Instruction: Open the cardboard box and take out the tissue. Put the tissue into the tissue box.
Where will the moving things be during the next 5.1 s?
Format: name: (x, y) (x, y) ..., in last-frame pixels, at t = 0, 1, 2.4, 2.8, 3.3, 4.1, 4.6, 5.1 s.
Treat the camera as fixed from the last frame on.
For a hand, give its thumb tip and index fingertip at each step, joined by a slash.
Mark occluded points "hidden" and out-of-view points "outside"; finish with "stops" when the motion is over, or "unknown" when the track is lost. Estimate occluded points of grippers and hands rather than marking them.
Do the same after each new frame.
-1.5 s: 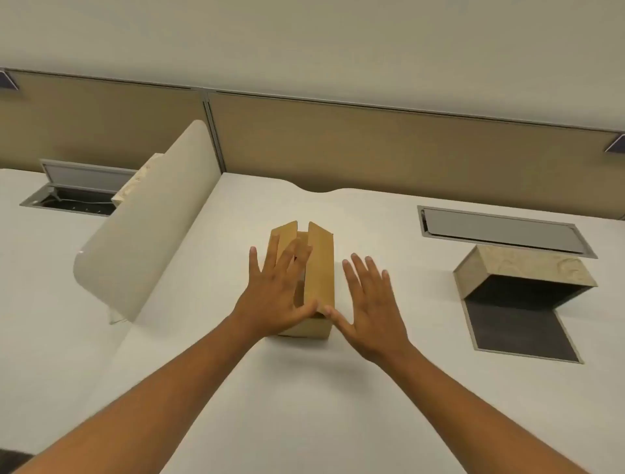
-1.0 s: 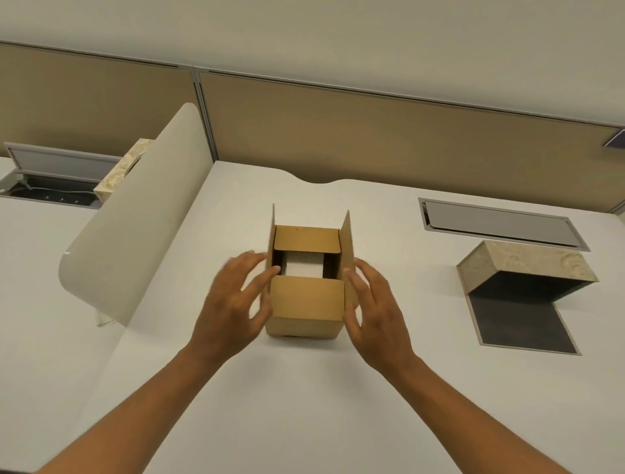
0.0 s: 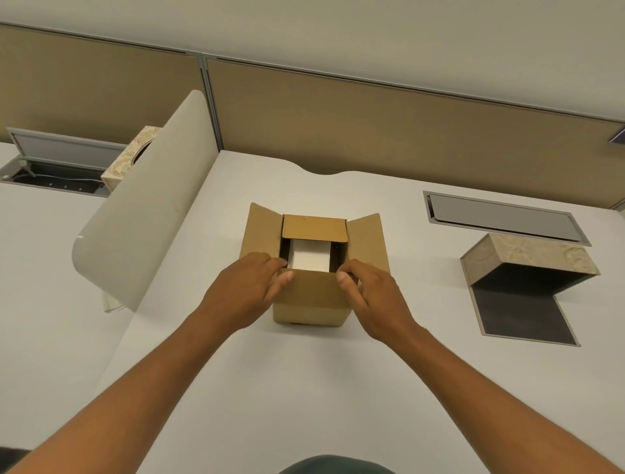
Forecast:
stack of white tissues: (311, 258) (311, 258) (304, 259) (309, 242) (439, 238) (588, 329) (569, 363) (567, 364)
left hand: (290, 270)/(281, 274) (329, 349)/(337, 311) (328, 348)/(334, 308) (323, 319)/(308, 273) (369, 231)/(377, 238) (525, 321)/(506, 302) (510, 380)/(506, 337) (510, 386)/(505, 330)
right hand: (342, 272)/(339, 280) (332, 238)/(314, 210) (298, 255)/(305, 255) (306, 221)/(318, 225) (431, 222)/(432, 225) (613, 336)/(579, 313) (586, 399)/(586, 348) (582, 397)/(578, 344)

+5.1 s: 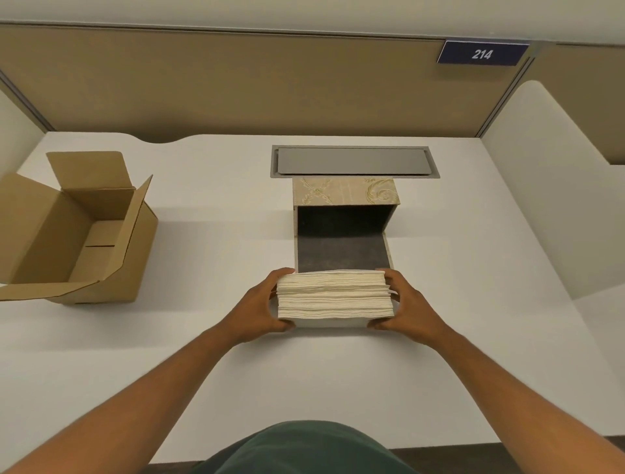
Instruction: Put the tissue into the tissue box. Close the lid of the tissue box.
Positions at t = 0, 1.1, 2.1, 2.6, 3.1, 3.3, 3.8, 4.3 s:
stack of white tissues: (334, 297) (337, 307) (348, 242) stops
left hand: (296, 327)/(295, 274) (294, 331)/(293, 293) (309, 240)/(304, 244) (306, 238)/(305, 245) (304, 237)/(299, 245) (306, 236)/(286, 227) (333, 269)/(336, 240) (335, 273)/(337, 241)
right hand: (367, 326)/(373, 276) (370, 333)/(375, 294) (377, 240)/(383, 247) (376, 236)/(386, 242) (379, 235)/(387, 237) (384, 234)/(401, 225) (349, 273)/(353, 240) (350, 212)/(354, 176)

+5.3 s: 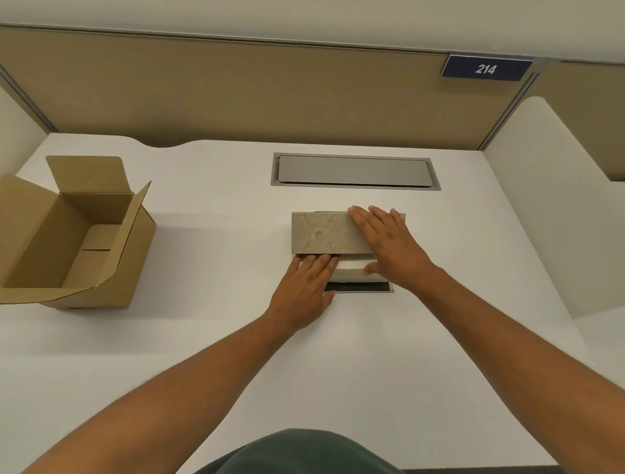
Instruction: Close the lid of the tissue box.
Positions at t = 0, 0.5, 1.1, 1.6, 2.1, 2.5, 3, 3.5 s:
stack of white tissues: (346, 268) (348, 247) (348, 247) (348, 247) (348, 247) (345, 231) (344, 209) (343, 203)
beige patterned tissue box: (347, 239) (344, 243) (344, 250) (346, 255) (345, 257) (343, 240) (342, 222) (343, 219)
left hand: (334, 288)/(333, 254) (321, 275)/(328, 211) (309, 275)/(325, 245) (308, 293)/(332, 261) (331, 304)/(333, 264) (343, 269)/(335, 233) (342, 248)/(336, 212) (340, 244)/(333, 201)
right hand: (363, 274)/(355, 209) (363, 280)/(363, 212) (367, 289)/(363, 246) (378, 287)/(363, 254) (356, 291)/(361, 258) (347, 262)/(354, 231) (343, 246)/(352, 214) (339, 241)/(351, 209)

